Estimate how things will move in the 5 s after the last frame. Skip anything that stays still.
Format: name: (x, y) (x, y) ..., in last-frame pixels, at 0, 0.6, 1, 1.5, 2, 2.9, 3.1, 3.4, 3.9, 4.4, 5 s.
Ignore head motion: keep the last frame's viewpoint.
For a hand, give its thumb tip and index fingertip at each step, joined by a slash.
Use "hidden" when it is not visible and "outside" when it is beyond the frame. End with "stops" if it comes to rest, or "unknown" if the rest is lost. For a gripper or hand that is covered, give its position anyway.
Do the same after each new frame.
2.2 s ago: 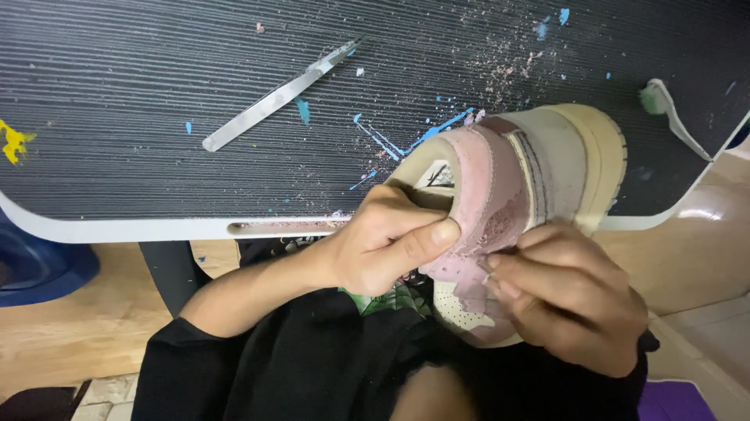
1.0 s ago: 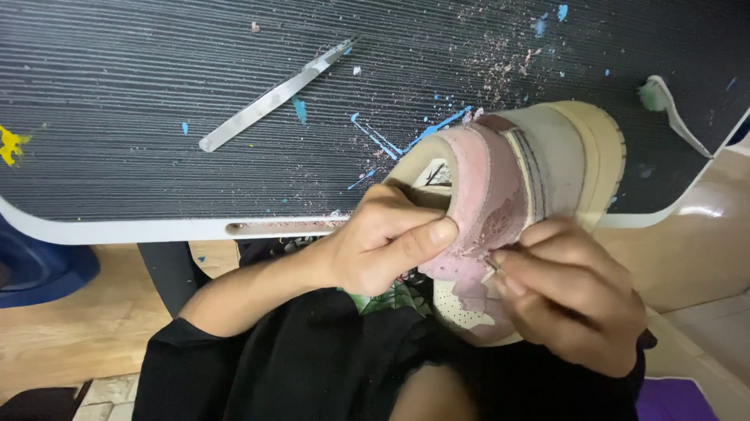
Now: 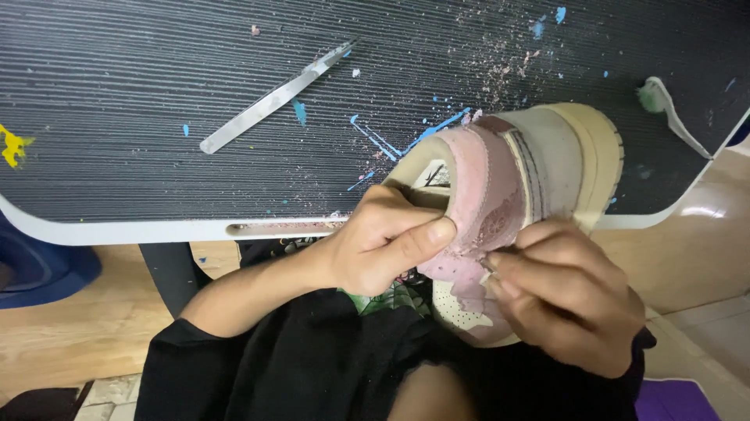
right hand: (490, 289)/(499, 281) (492, 293)/(493, 268) (500, 278)/(513, 288) (502, 272)/(507, 250) (491, 274)/(505, 277) (497, 274)/(502, 257) (505, 293)/(502, 255) (490, 272)/(507, 290) (490, 281)/(504, 284) (508, 269)/(507, 245) (505, 282)/(503, 255)

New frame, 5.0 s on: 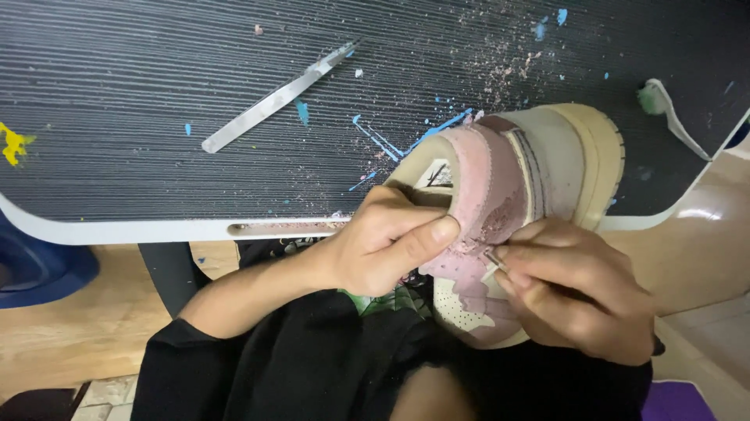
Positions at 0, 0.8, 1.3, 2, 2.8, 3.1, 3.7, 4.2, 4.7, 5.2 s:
right hand: (508, 283)/(506, 256) (515, 283)/(514, 257) (511, 289)/(507, 261) (498, 270)/(511, 244) (502, 274)/(514, 247) (500, 274)/(523, 286) (534, 288)/(506, 262) (525, 289)/(506, 257) (512, 283)/(504, 258) (508, 281)/(503, 256)

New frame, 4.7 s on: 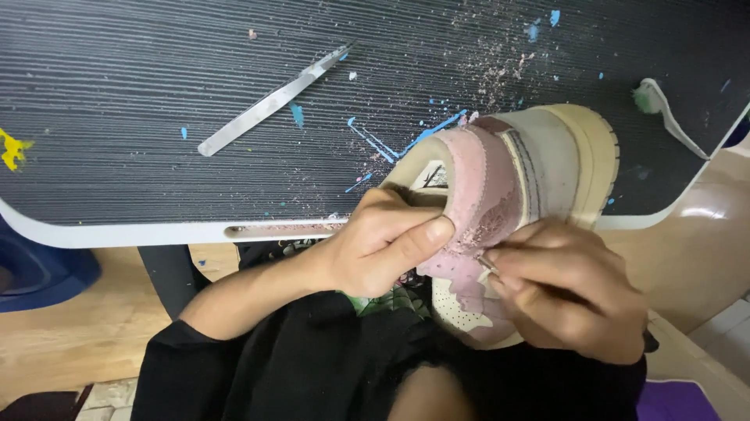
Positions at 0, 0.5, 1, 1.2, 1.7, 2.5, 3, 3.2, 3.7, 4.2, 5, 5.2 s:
right hand: (508, 284)/(499, 259) (504, 282)/(498, 257) (500, 276)/(502, 245) (493, 274)/(492, 260) (504, 287)/(500, 260) (495, 276)/(508, 266) (492, 273)/(507, 260) (503, 277)/(511, 242) (500, 272)/(519, 277) (496, 269)/(523, 280) (501, 274)/(518, 281) (489, 277)/(516, 281)

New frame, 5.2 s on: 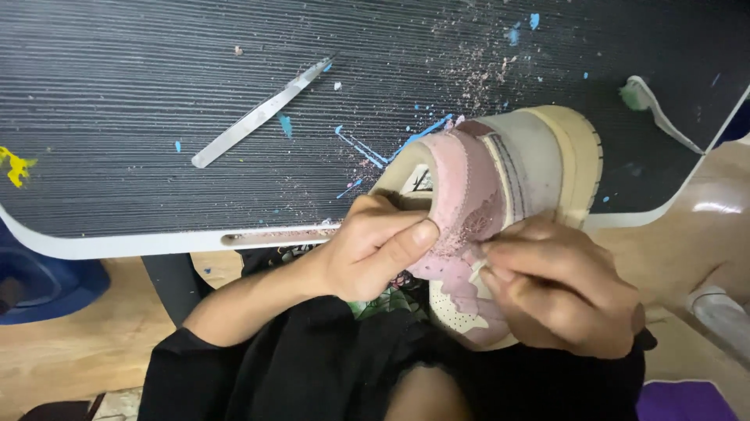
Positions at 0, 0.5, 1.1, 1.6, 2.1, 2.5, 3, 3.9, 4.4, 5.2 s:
thin metal scraping tool: (484, 257) (484, 257) (485, 254) (499, 246) (494, 252) (489, 246) (489, 245) (495, 252) (485, 259) (486, 252)
right hand: (480, 278)/(506, 282) (484, 279)/(495, 247) (496, 282)/(514, 282) (526, 264)/(498, 243) (520, 286)/(500, 256) (488, 260)/(514, 279) (489, 256)/(513, 279) (497, 268)/(511, 262) (486, 274)/(509, 285) (512, 278)/(502, 253)

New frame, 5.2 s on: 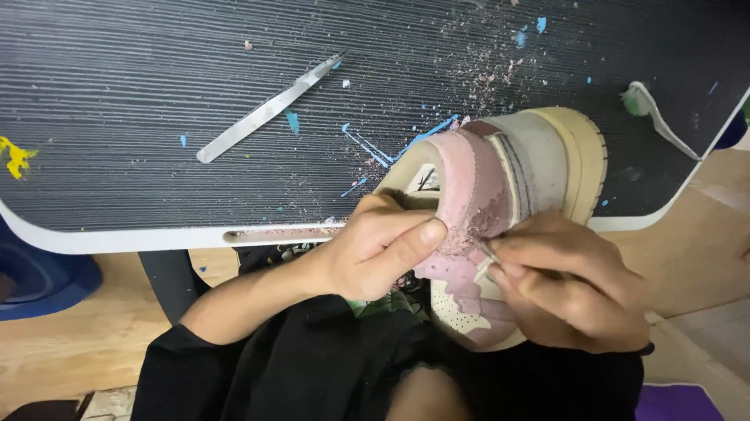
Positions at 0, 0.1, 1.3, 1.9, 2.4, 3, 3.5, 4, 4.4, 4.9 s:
thin metal scraping tool: (490, 254) (494, 241) (488, 273) (495, 261) (485, 271) (484, 255) (482, 261) (481, 264) (484, 259) (474, 269)
right hand: (515, 280)/(506, 255) (511, 273)/(503, 232) (490, 282)/(512, 295) (500, 285)/(523, 280) (502, 293)/(495, 264) (493, 277)/(491, 247) (483, 275)/(490, 250) (490, 278)/(494, 260) (493, 273)/(492, 245) (481, 284)/(489, 275)

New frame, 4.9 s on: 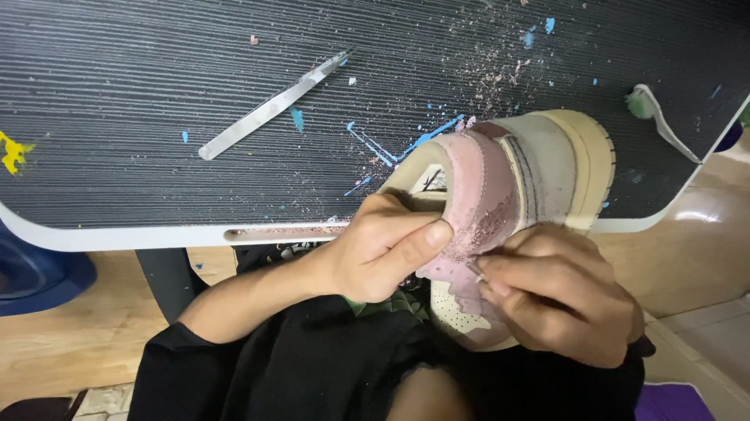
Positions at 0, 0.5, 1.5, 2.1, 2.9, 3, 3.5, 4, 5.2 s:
pink and cream sneaker: (503, 215) (503, 214) (504, 214) (503, 213) (502, 226) (502, 226) (502, 226) (500, 234) (491, 215)
thin metal scraping tool: (477, 271) (476, 271) (477, 273) (487, 266) (540, 255) (541, 256) (536, 244) (500, 253) (482, 235)
left hand: (443, 236)/(415, 265) (443, 235)/(414, 264) (445, 235)/(421, 265) (443, 234)/(418, 263) (413, 255)/(414, 175) (474, 301)/(480, 195) (419, 381)/(450, 265) (430, 262)/(430, 209) (453, 241)/(424, 238)
right hand: (484, 287)/(492, 278) (491, 288)/(489, 264) (483, 285)/(486, 270) (484, 271)/(505, 287) (539, 264)/(564, 270) (540, 263)/(564, 261) (532, 253)/(560, 251) (487, 255)/(521, 271) (481, 238)/(501, 255)

